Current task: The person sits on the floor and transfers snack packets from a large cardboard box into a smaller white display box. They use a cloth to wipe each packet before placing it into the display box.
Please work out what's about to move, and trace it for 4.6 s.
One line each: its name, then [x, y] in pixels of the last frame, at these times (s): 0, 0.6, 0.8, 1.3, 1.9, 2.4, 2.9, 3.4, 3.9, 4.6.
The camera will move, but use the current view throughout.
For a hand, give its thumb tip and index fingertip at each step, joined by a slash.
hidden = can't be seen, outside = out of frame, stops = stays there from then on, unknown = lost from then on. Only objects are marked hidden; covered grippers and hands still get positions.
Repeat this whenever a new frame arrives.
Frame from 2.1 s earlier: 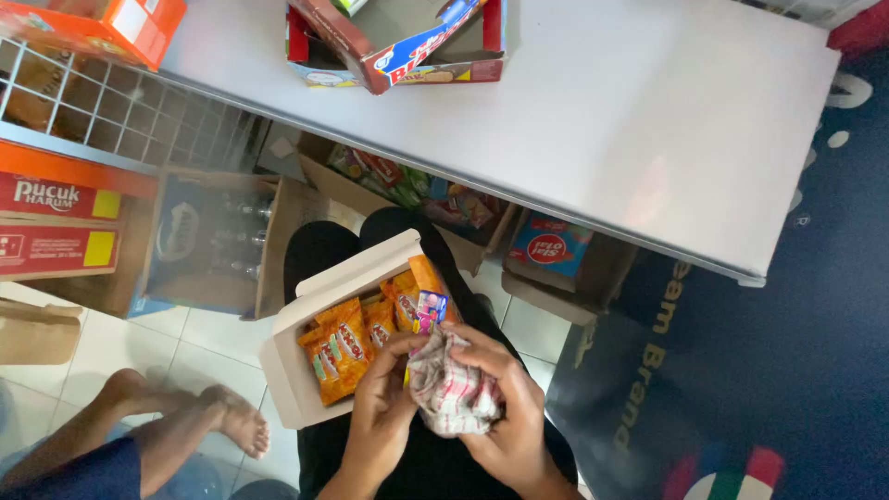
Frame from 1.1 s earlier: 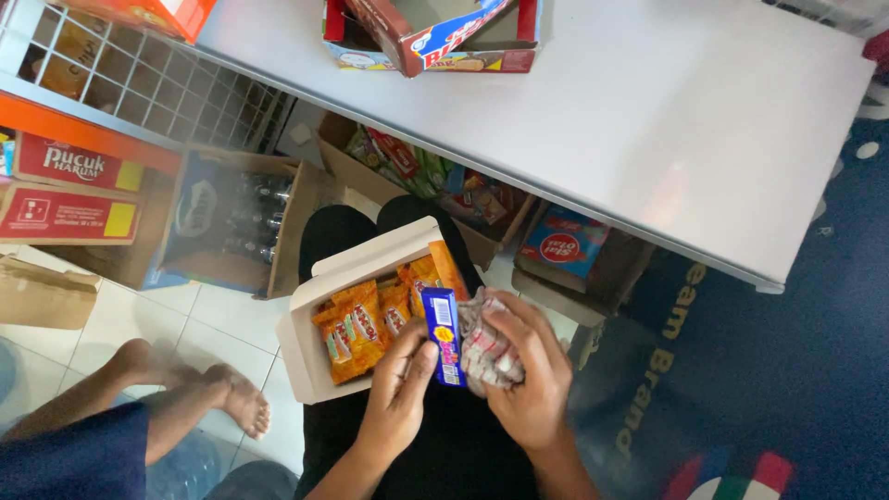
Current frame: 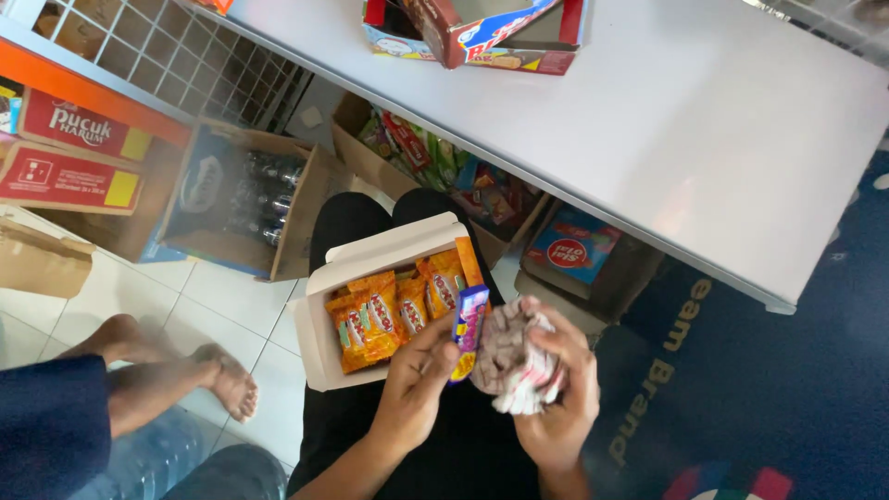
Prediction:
checkered cloth: [517, 357] [506, 349] [488, 373] [487, 357] [520, 376] [518, 378] [521, 388] [585, 308] [657, 253] [537, 306]
purple candy bar: [468, 333] [464, 326] [480, 317] [443, 312] [476, 330] [474, 329] [483, 325] [570, 215] [598, 165] [598, 165]
left hand: [452, 349]/[471, 313] [454, 338]/[470, 305] [463, 343]/[475, 303] [431, 325]/[431, 277] [462, 338]/[445, 289] [468, 345]/[453, 298] [474, 338]/[455, 287] [425, 311]/[412, 271] [259, 305]/[253, 291] [230, 328]/[227, 349]
right hand: [481, 371]/[521, 333] [496, 361]/[517, 329] [485, 377]/[508, 353] [480, 371]/[474, 343] [487, 377]/[501, 339] [487, 380]/[501, 337] [491, 377]/[509, 328] [573, 267]/[591, 239] [666, 204]/[699, 186] [522, 281]/[547, 249]

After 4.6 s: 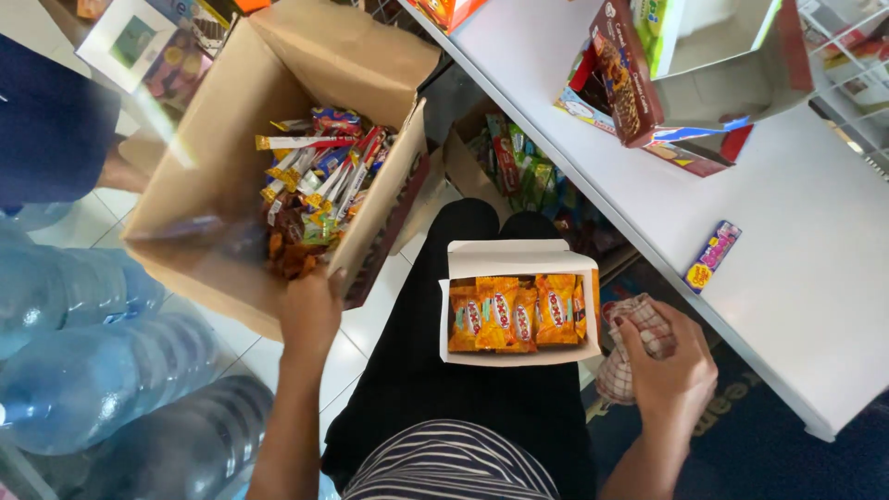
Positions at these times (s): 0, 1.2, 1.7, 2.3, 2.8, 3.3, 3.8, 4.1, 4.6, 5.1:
checkered cloth: [632, 347] [405, 354] [460, 336] [490, 271] [441, 248] [625, 353] [579, 332] [572, 310] [571, 312] [561, 335]
large cardboard box: [285, 174] [326, 197] [316, 194] [313, 188] [299, 197] [332, 193] stops
orange snack packet: hidden [362, 226] [362, 226] [362, 226] [362, 226] [374, 166] [553, 297] [550, 299] [564, 273] [516, 258]
left hand: [342, 270]/[328, 286] [283, 125]/[294, 99] [220, 164]/[229, 134] [228, 214]/[221, 199] [297, 210]/[271, 166] [378, 192]/[363, 167] [519, 308]/[536, 294] [518, 307]/[529, 281] [536, 304]/[547, 259] [481, 252]/[507, 231]
right hand: [626, 323]/[659, 305] [393, 378]/[368, 299] [396, 325]/[396, 297] [426, 239]/[425, 230] [429, 262]/[435, 214] [600, 353]/[632, 301] [544, 348]/[585, 317] [548, 329]/[573, 296] [550, 324]/[560, 281] [545, 352]/[550, 308]

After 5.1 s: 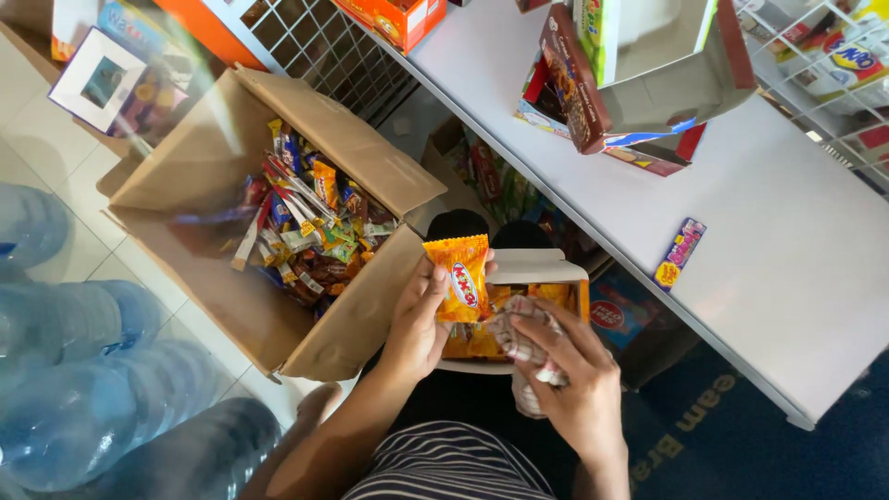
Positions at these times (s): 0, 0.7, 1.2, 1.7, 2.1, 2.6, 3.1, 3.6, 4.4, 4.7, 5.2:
checkered cloth: [528, 344] [493, 354] [484, 346] [492, 343] [496, 365] [515, 329] [657, 374] [639, 384] [578, 353] [554, 344] [606, 354]
orange snack packet: [460, 278] [477, 302] [492, 281] [490, 281] [474, 293] [485, 313] [494, 321] [502, 309] hidden hidden hidden
orange snack packet: [325, 183] [325, 183] [325, 183] [325, 183] [325, 183] [325, 183] [325, 183] [325, 183] [325, 183] [331, 171] [249, 155]
left hand: [441, 268]/[469, 244] [446, 279]/[470, 257] [455, 284]/[480, 270] [470, 294]/[485, 268] [445, 284]/[470, 272] [477, 315]/[484, 292] [480, 304]/[475, 279] [528, 333]/[542, 310] [320, 212]/[312, 194] [343, 189]/[306, 167] [266, 160]/[226, 146]
right hand: [515, 362]/[514, 318] [477, 367]/[485, 325] [474, 361]/[479, 328] [483, 362]/[485, 322] [486, 366]/[504, 321] [508, 319]/[528, 280] [650, 363]/[681, 325] [632, 370]/[666, 336] [574, 338]/[590, 296] [549, 332]/[562, 287] [597, 335]/[618, 293]

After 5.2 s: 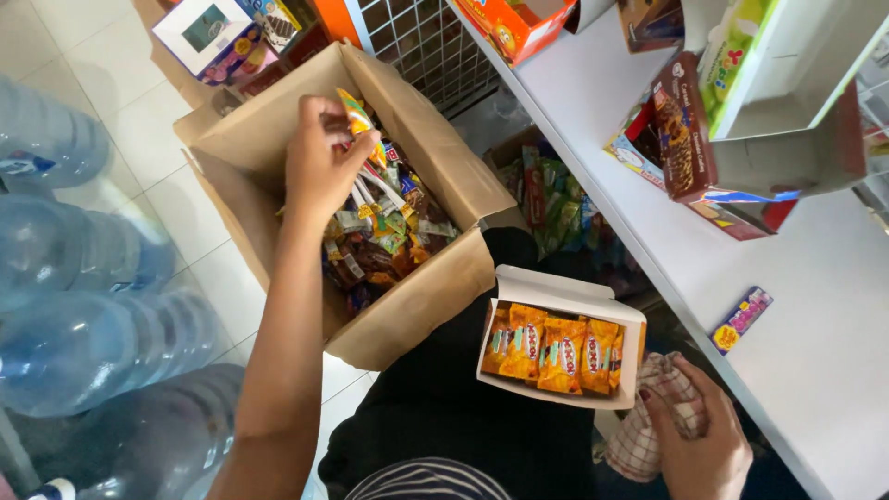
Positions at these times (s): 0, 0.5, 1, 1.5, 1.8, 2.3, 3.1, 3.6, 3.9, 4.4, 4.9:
checkered cloth: [656, 417] [530, 384] [529, 426] [528, 431] [526, 423] [535, 418] [566, 414] [523, 410] [570, 403] [562, 444] [522, 440]
orange snack packet: [361, 128] [532, 297] [507, 324] [462, 296] [510, 349] [509, 357] [557, 355] [491, 316] [499, 326] [525, 373] [511, 375]
left hand: [378, 137]/[344, 114] [504, 318]/[519, 271] [487, 341]/[504, 309] [428, 291]/[455, 270] [495, 328]/[524, 316] [492, 350]/[520, 325] [553, 417]/[564, 339] [465, 326]/[505, 309] [473, 323]/[521, 311] [508, 344]/[538, 327] [514, 394]/[539, 315]
right hand: [650, 395]/[682, 360] [521, 415]/[523, 360] [513, 433]/[531, 399] [510, 431]/[517, 389] [506, 425]/[526, 394] [522, 422]/[538, 384] [544, 411]/[571, 378] [511, 420]/[515, 381] [548, 410]/[565, 380] [532, 457]/[561, 422] [523, 426]/[552, 391]

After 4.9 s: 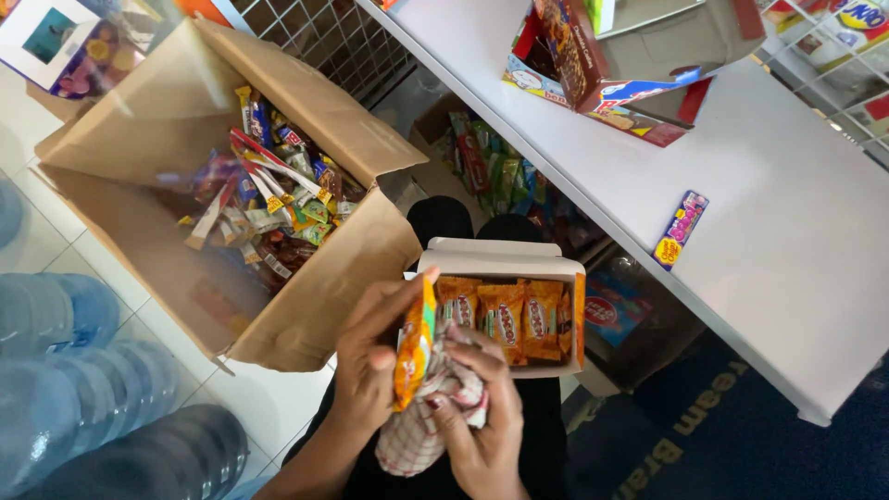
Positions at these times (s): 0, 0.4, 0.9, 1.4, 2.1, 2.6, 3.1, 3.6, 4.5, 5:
checkered cloth: [438, 406] [558, 376] [627, 381] [644, 387] [648, 384] [298, 371] [287, 398] [452, 398] [592, 365] [582, 355]
orange snack packet: [415, 343] [433, 338] [492, 326] [528, 327] [561, 321] [543, 314] [543, 314] [543, 314] hidden hidden
orange snack packet: hidden hidden hidden hidden hidden hidden hidden hidden [520, 339] [522, 319]
left hand: [380, 361]/[424, 274] [455, 339]/[417, 264] [499, 323]/[476, 285] [546, 326]/[514, 289] [542, 359]/[547, 321] [193, 305]/[188, 284] [280, 223]/[281, 224] [295, 215]/[291, 213] [493, 369]/[472, 371] [498, 335]/[495, 336]
right hand: [437, 392]/[460, 348] [578, 365]/[599, 325] [649, 366]/[676, 345] [670, 364]/[698, 348] [683, 363]/[709, 336] [313, 382]/[269, 303] [304, 423]/[260, 340] [443, 426]/[441, 354] [584, 372]/[602, 327] [566, 378]/[587, 323]

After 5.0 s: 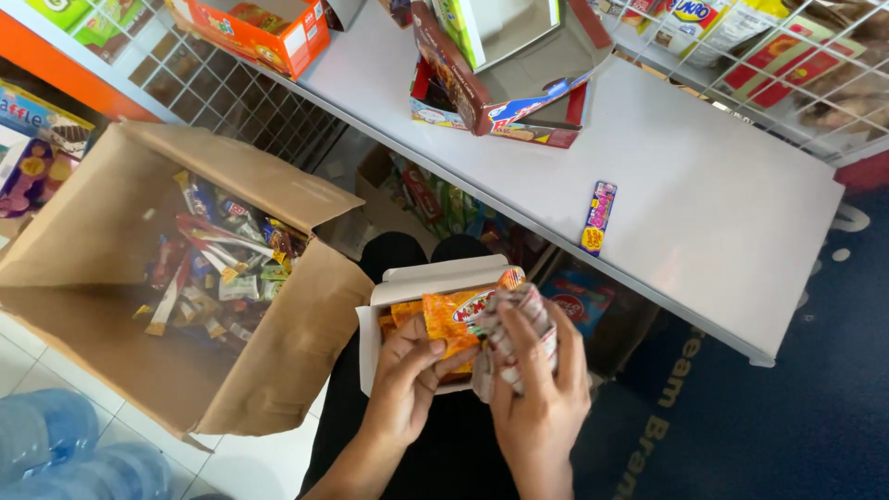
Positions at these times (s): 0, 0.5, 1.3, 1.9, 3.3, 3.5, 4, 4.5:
checkered cloth: [517, 333] [495, 357] [446, 359] [502, 321] [473, 358] [498, 332] [493, 342] [508, 351]
orange snack packet: [465, 314] [446, 326] [461, 310] [438, 302] [439, 318] [448, 336] [440, 323] [467, 350]
left hand: [446, 333]/[444, 335] [434, 356]/[411, 340] [407, 350]/[425, 343] [400, 321]/[420, 291] [414, 353]/[439, 296] [427, 355]/[454, 300] [414, 333]/[427, 292] [438, 342]/[449, 320]
right hand: [510, 358]/[512, 303] [491, 365]/[492, 317] [441, 376]/[417, 338] [490, 341]/[483, 302] [454, 375]/[436, 338] [493, 339]/[492, 293] [487, 339]/[498, 297] [490, 354]/[527, 325]

